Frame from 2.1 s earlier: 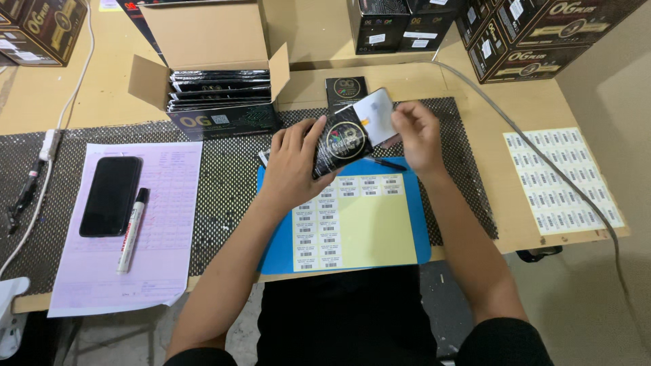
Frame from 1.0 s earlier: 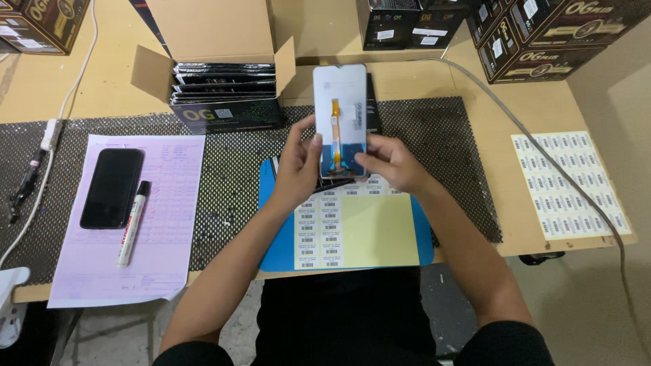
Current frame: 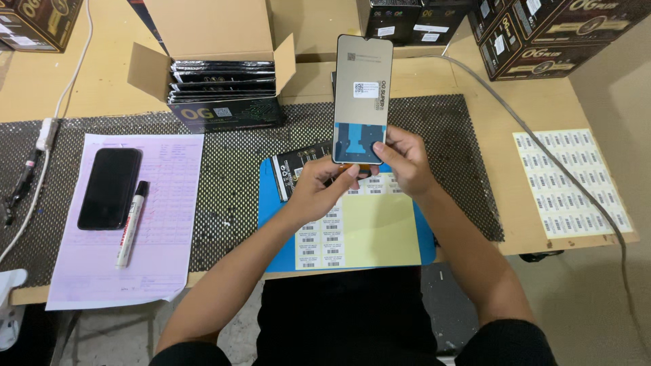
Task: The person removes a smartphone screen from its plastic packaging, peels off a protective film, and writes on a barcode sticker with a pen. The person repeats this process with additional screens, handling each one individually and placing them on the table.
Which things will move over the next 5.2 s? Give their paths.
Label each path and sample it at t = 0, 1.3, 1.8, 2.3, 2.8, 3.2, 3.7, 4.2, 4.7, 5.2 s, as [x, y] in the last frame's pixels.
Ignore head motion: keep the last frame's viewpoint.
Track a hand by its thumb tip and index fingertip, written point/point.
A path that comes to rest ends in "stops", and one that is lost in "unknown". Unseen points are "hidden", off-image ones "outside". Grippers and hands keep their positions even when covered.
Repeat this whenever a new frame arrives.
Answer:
smartphone screen with orange flex cable: [362, 100] [352, 107] [390, 79] [416, 74] [378, 92] [354, 109] [336, 143] [350, 113] [338, 116] [338, 109]
left hand: [358, 169]/[362, 179] [369, 168]/[369, 159] [360, 169]/[368, 166] [368, 187]/[371, 162] [363, 177]/[366, 169] [355, 168]/[356, 156] [347, 163]/[351, 149] [346, 158]/[362, 147] [294, 139]/[299, 125] [294, 128]/[295, 119]
right hand: [375, 144]/[366, 144] [368, 146]/[360, 151] [396, 124]/[389, 125] [421, 104]/[414, 99] [381, 120]/[374, 125] [365, 139]/[360, 144] [360, 143]/[348, 159] [360, 146]/[353, 160] [389, 121]/[389, 99] [401, 111]/[401, 101]

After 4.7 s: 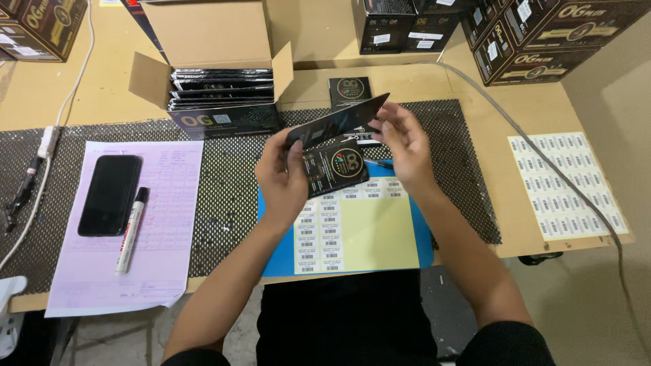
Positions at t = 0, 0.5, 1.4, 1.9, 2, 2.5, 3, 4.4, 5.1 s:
smartphone screen with orange flex cable: [336, 122] [336, 115] [336, 98] [294, 72] [301, 73] [309, 74] [308, 77] [351, 161] [342, 128]
clear printed protective film: [336, 122] [336, 115] [333, 129] [333, 144] [338, 144] [339, 144] [331, 133] [352, 145] [354, 132]
left hand: [293, 145]/[298, 131] [292, 134]/[294, 125] [324, 153]/[315, 141] [303, 136]/[283, 119] [305, 136]/[286, 120] [305, 140]/[282, 103] [303, 136]/[273, 99] [311, 135]/[326, 150] [314, 138]/[323, 136]
right hand: [386, 126]/[386, 105] [398, 117]/[398, 106] [348, 159]/[353, 161] [395, 139]/[397, 140] [406, 131]/[408, 134] [391, 150]/[395, 149] [382, 150]/[384, 150] [411, 121]/[408, 124] [410, 120]/[409, 125]

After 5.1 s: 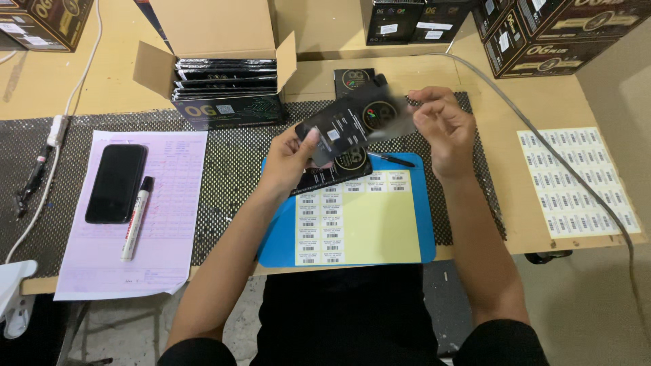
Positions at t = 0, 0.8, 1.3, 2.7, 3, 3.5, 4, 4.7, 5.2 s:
smartphone screen with orange flex cable: [346, 120] [344, 91] [336, 88] [353, 108] [359, 114] [346, 103] [351, 112] [343, 110] [363, 142]
clear printed protective film: [358, 124] [361, 129] [363, 131] [364, 121] [363, 115] [346, 103] [351, 112] [343, 110] hidden
left hand: [317, 130]/[326, 128] [326, 146]/[313, 105] [320, 142]/[303, 103] [335, 153]/[324, 112] [340, 154]/[333, 115] [318, 138]/[313, 113] [326, 143]/[323, 117] [312, 134]/[313, 117] [314, 132]/[342, 138]
right hand: [415, 113]/[414, 118] [428, 106]/[422, 109] [424, 110]/[420, 114] [429, 105]/[427, 113] [442, 91]/[432, 94] [349, 167]/[335, 154] [372, 129]/[361, 115] [416, 112]/[411, 78] [385, 132]/[403, 128]

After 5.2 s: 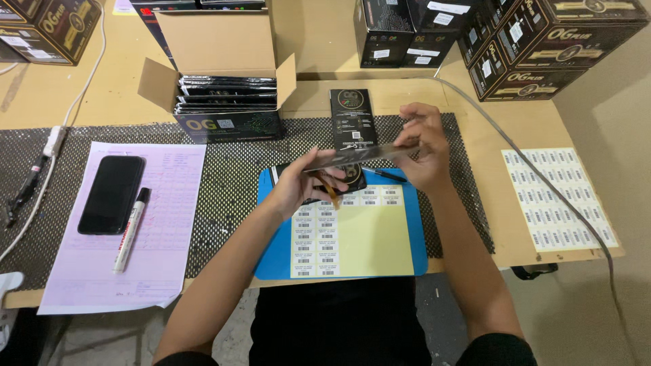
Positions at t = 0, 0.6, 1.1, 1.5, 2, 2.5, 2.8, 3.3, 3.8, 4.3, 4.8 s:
smartphone screen with orange flex cable: [358, 157] [342, 135] [339, 124] [353, 110] [361, 105] [352, 112] [354, 109] [405, 83] [401, 85] [361, 106] [333, 155]
left hand: [312, 147]/[338, 153] [333, 159]/[337, 146] [327, 160]/[327, 137] [350, 178]/[352, 173] [340, 169]/[352, 184] [354, 179]/[353, 174] [354, 180]/[354, 171] [362, 193]/[362, 166] [371, 209]/[375, 196] [362, 197]/[361, 180] [341, 174]/[351, 171]
right hand: [379, 147]/[396, 144] [348, 171]/[345, 149] [351, 166]/[345, 160] [363, 159]/[359, 151] [366, 154]/[358, 149] [361, 160]/[355, 153] [362, 157]/[357, 150] [402, 126]/[396, 124] [404, 129]/[399, 125] [372, 147]/[365, 147] [358, 159]/[350, 171]

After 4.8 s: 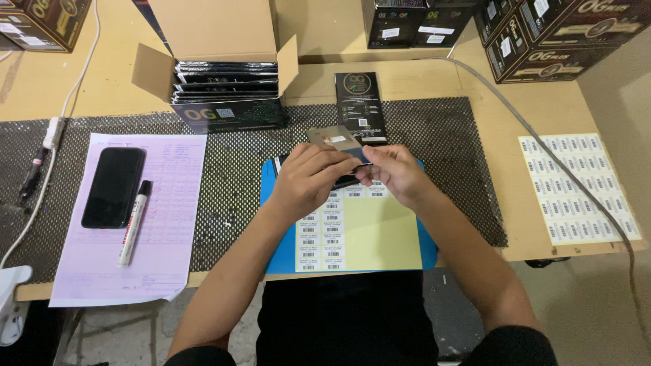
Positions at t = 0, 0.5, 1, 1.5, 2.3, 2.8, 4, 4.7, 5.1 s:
smartphone screen with orange flex cable: [338, 145] [344, 122] [334, 121] [315, 117] [328, 123] [327, 122] [331, 125] [353, 141] [358, 143]
small white barcode sticker: [354, 192] [354, 192] [354, 192] [354, 192] [354, 192] [354, 190] [356, 184] [357, 154] [356, 152]
left hand: [346, 167]/[357, 164] [349, 169]/[356, 163] [322, 143]/[337, 129] [301, 136]/[317, 124] [306, 140]/[321, 128] [303, 140]/[317, 130] [310, 147]/[325, 140] [348, 167]/[352, 156] [351, 171]/[352, 158]
right hand: [365, 148]/[356, 162] [365, 153]/[357, 156] [353, 165]/[347, 158] [367, 190]/[371, 185] [351, 197]/[352, 190] [351, 195]/[352, 188] [363, 204]/[361, 192] [364, 152]/[368, 130] [360, 153]/[371, 131]

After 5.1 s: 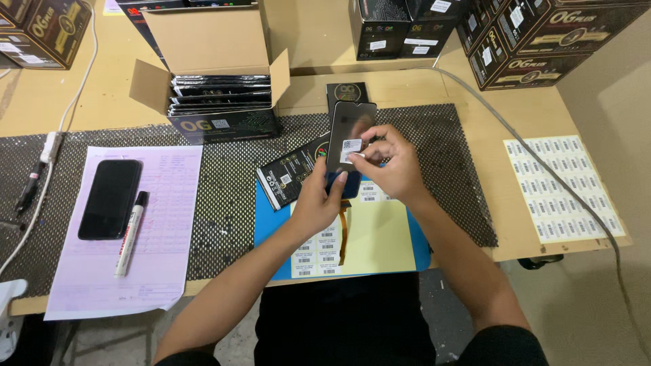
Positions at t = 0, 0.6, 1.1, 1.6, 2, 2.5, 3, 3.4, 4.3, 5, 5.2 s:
smartphone screen with orange flex cable: [349, 148] [344, 144] [350, 148] [336, 157] [317, 151] [306, 149] [326, 157] stops
ballpoint pen with black grip: hidden hidden hidden hidden [375, 166] [401, 155] [401, 173] stops
small white barcode sticker: [348, 158] [347, 161] [344, 158] [338, 165] [322, 157] [311, 153] [333, 161] stops
left hand: [343, 176]/[344, 163] [337, 170]/[338, 168] [340, 176]/[339, 173] [341, 166]/[336, 175] [307, 146]/[323, 150] [299, 153]/[303, 140] [322, 163]/[325, 156] [329, 170]/[329, 167] [327, 173]/[327, 171] stops
right hand: [352, 158]/[362, 137] [351, 160]/[362, 140] [347, 158]/[362, 135] [344, 159]/[346, 148] [380, 176]/[379, 163] [371, 162]/[388, 161] [352, 165]/[368, 166] [354, 155]/[372, 170] stops

